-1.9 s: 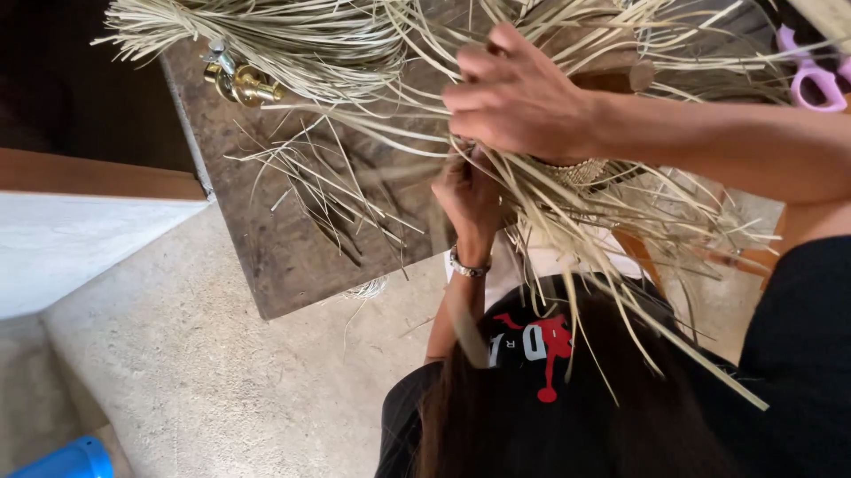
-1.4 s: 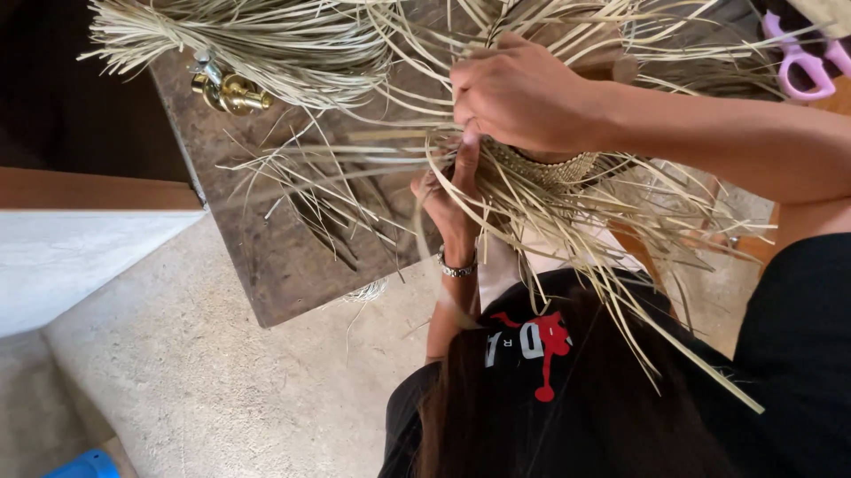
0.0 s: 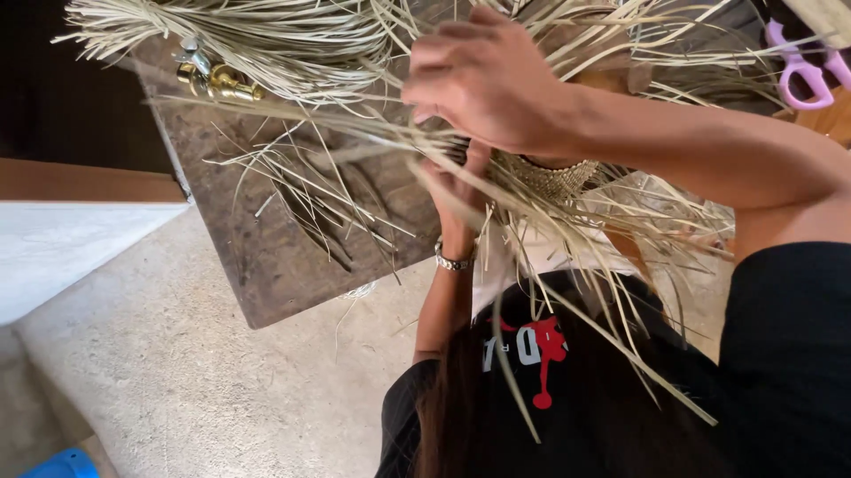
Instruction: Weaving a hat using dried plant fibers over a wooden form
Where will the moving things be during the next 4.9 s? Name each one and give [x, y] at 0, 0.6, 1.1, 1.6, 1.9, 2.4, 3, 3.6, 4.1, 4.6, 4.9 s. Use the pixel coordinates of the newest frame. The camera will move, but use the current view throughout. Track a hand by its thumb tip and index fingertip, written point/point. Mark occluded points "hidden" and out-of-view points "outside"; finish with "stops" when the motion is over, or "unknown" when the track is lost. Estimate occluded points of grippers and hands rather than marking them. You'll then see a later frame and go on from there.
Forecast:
partly woven straw hat on a wooden form: [548, 109] [539, 106] [542, 104] [539, 110] [538, 101] [531, 99] [528, 108] [547, 110] [551, 108] [552, 102] [560, 112]
left hand: [484, 137]/[437, 114] [478, 131]/[479, 144] [477, 134]/[472, 165] [477, 150]/[475, 139] [474, 118]/[476, 122] [476, 124]/[473, 123] [468, 126]/[478, 124] [486, 130]/[488, 128] [486, 136]/[479, 124] [474, 123]/[464, 123] [499, 121]/[488, 131]
right hand: [413, 107]/[411, 105] [467, 108]/[478, 123] [462, 129]/[467, 133] [461, 175]/[484, 145] [519, 142]/[510, 155] [507, 155]/[491, 143] [447, 84]/[453, 104] [467, 105]/[488, 112] [471, 97]/[468, 107] [545, 159]/[523, 185] [531, 111]/[526, 104]

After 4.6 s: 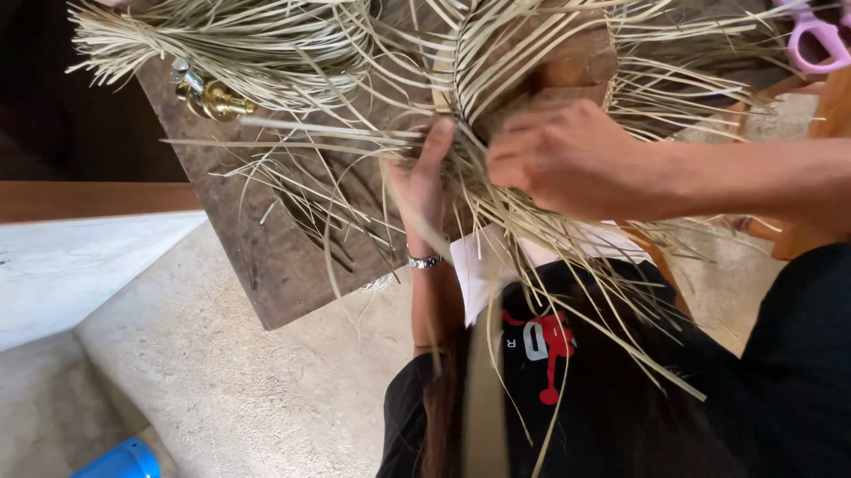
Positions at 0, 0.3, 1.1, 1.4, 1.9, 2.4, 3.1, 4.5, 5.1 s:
partly woven straw hat on a wooden form: [525, 96] [530, 108] [526, 107] [526, 96] [519, 94] [496, 101] [472, 107] [473, 128] [504, 115]
left hand: [447, 124]/[440, 123] [464, 124]/[455, 134] [454, 119]/[453, 116] [451, 125]/[450, 132] [422, 110]/[417, 129] [449, 139]/[452, 138] [477, 184]/[459, 174] [511, 247]/[499, 225] [454, 270]/[434, 247]
right hand: [521, 157]/[501, 185] [503, 107]/[498, 101] unknown

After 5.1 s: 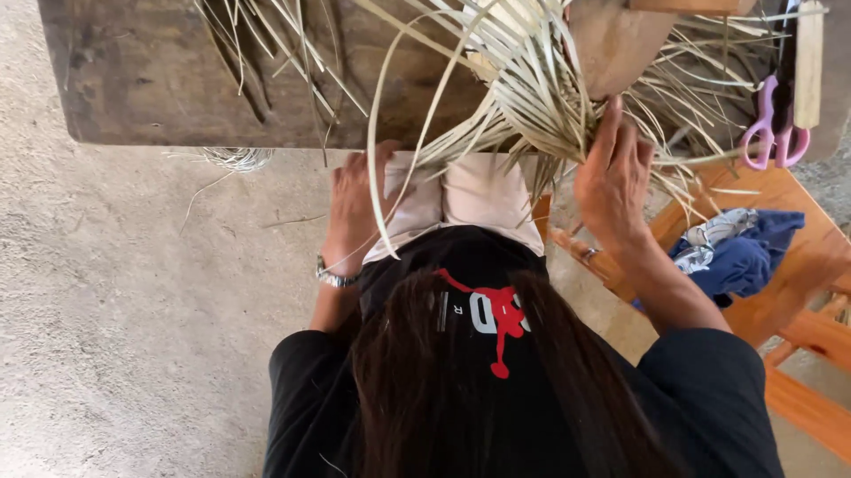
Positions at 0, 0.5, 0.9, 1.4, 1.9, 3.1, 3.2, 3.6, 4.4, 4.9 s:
partly woven straw hat on a wooden form: [572, 46] [573, 15] [586, 14] [589, 8] [585, 13] outside outside outside outside [550, 6]
left hand: [412, 187]/[402, 151] [533, 125]/[550, 116] [510, 7]/outside outside outside [538, 19]/[529, 13] [536, 27]/[533, 6] [532, 27]/[524, 41] [524, 6]/[521, 13] [473, 85]/[460, 79]
right hand: [598, 142]/[614, 101] [595, 147]/[615, 100] [597, 150]/[616, 103] [597, 162]/[616, 103] [600, 160]/[616, 97] [548, 2]/outside [530, 7]/outside [527, 20]/[542, 5] [456, 173]/[458, 189] [413, 177]/[413, 174]

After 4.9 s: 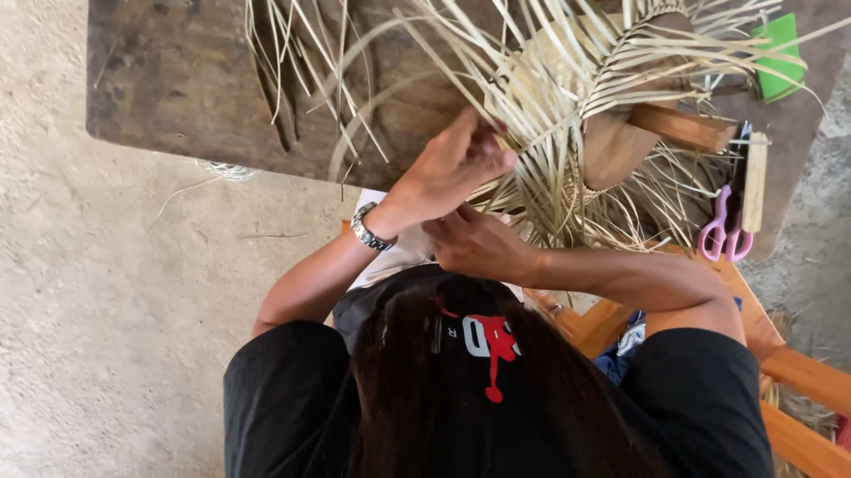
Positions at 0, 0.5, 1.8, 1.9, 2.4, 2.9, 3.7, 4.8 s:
partly woven straw hat on a wooden form: [588, 109] [579, 110] [580, 134] [577, 137] [587, 126] [586, 115] [578, 123] [578, 119]
left hand: [519, 161]/[500, 150] [514, 160]/[518, 166] [514, 165]/[520, 168] [518, 172]/[522, 160] [512, 171]/[523, 161] [518, 156]/[511, 145] [517, 161]/[517, 160] [525, 166]/[527, 161]
right hand: [438, 223]/[438, 220] [493, 298]/[470, 286] [530, 186]/[514, 172] [531, 138]/[507, 167] [524, 173]/[514, 161] [532, 175]/[529, 177] [525, 120]/[514, 118] [495, 140]/[508, 124]

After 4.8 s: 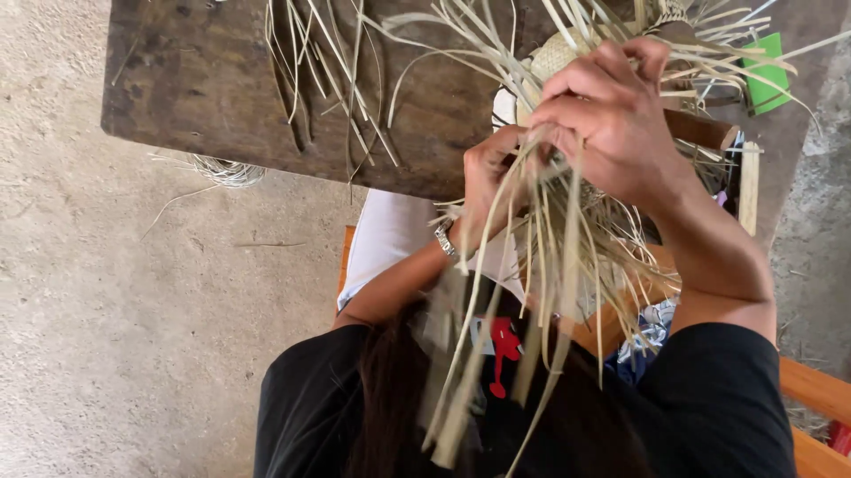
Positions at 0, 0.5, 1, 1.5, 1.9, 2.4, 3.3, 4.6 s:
partly woven straw hat on a wooden form: [598, 113] [608, 112] [612, 112] [620, 114] [633, 113] [629, 114] [632, 122] [621, 121]
left hand: [548, 157]/[545, 155] [537, 136]/[546, 146] [548, 138]/[531, 162] [561, 140]/[552, 156] [547, 134]/[516, 157] [558, 134]/[552, 144] [569, 126]/[545, 151] [544, 122]/[549, 113]
right hand: [518, 133]/[530, 118] [554, 161]/[551, 151] [521, 112]/[536, 87] [549, 131]/[573, 117] [563, 142]/[555, 125] [546, 97]/[550, 89] [552, 93]/[560, 84] [570, 134]/[579, 126]

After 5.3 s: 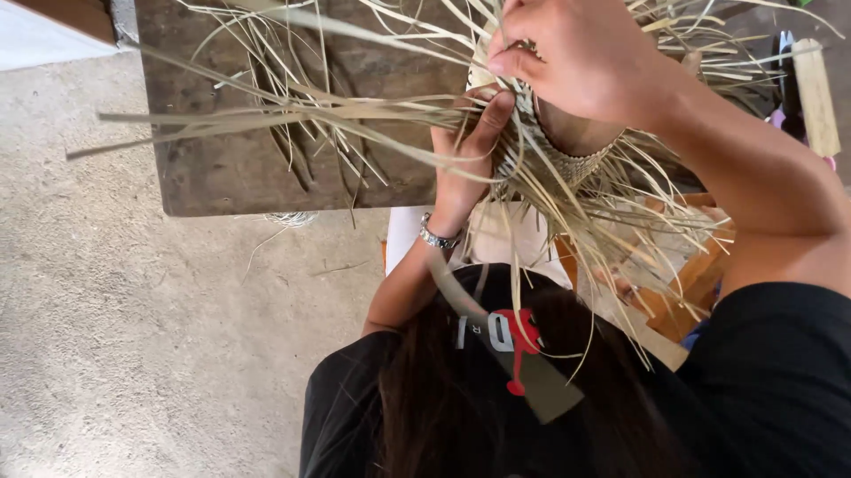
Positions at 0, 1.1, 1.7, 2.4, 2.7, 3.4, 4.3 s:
partly woven straw hat on a wooden form: [565, 90] [569, 87] [577, 92] [583, 87] [591, 83] [589, 81] [599, 85]
left hand: [506, 100]/[508, 97] [508, 89]/[507, 103] [515, 95]/[519, 96] [514, 98]/[512, 105] [520, 79]/[515, 93] [527, 73]/[513, 85] [541, 94]/[519, 74]
right hand: [489, 64]/[494, 58] [519, 67]/[528, 69] [502, 72]/[519, 82] [486, 58]/[508, 82] [526, 31]/[550, 73] [536, 36]/[543, 69] [557, 49]/[580, 62]

